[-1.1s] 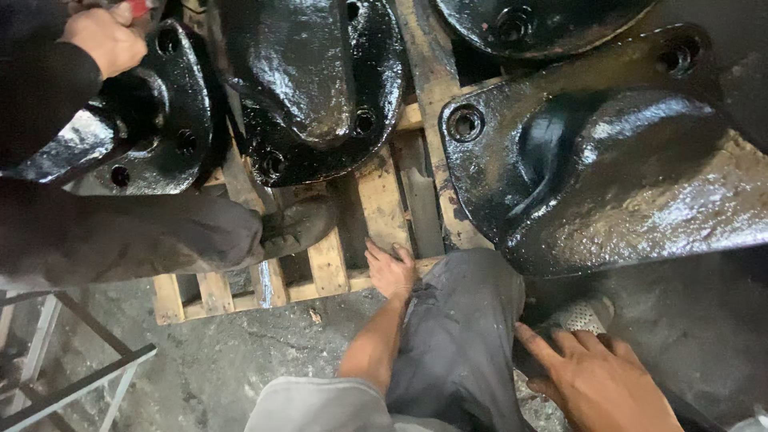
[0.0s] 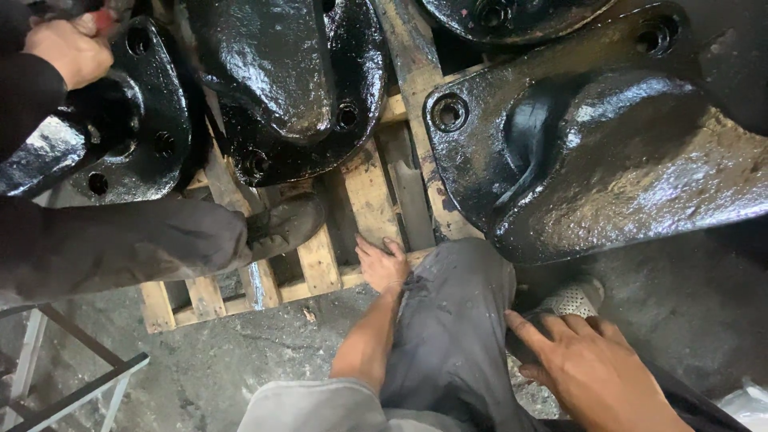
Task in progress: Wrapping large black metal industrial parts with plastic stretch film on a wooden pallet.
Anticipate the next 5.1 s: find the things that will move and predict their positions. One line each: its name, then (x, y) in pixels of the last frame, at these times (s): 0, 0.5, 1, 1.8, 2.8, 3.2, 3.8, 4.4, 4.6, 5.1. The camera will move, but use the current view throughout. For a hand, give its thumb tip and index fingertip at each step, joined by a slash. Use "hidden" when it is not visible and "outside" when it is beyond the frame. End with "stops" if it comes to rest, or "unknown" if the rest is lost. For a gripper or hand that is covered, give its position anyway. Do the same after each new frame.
right hand: (524, 374)/(513, 314) (525, 368)/(515, 310) (528, 367)/(520, 307) (527, 365)/(519, 305) (529, 364)/(518, 305) (535, 364)/(521, 304) (532, 358)/(518, 299) stops

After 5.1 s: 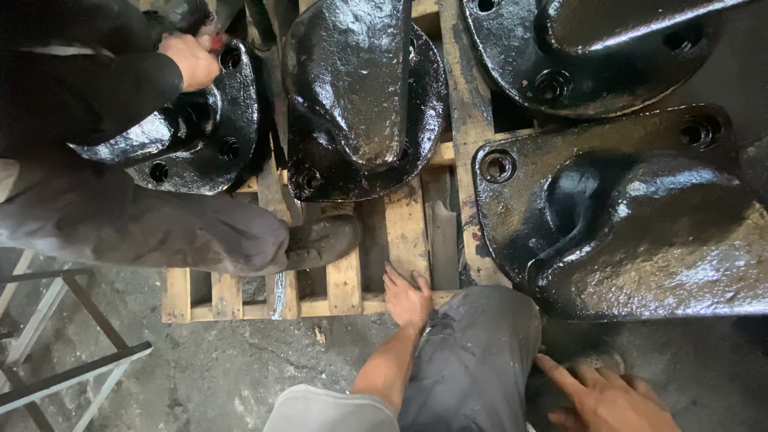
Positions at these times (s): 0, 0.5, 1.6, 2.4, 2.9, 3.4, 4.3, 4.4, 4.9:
right hand: (551, 415)/(544, 356) (553, 416)/(545, 354) (554, 419)/(545, 356) (554, 419)/(546, 357) (554, 418)/(545, 358) (560, 417)/(548, 356) (554, 414)/(547, 358) (551, 414)/(546, 360) (535, 393)/(539, 377)

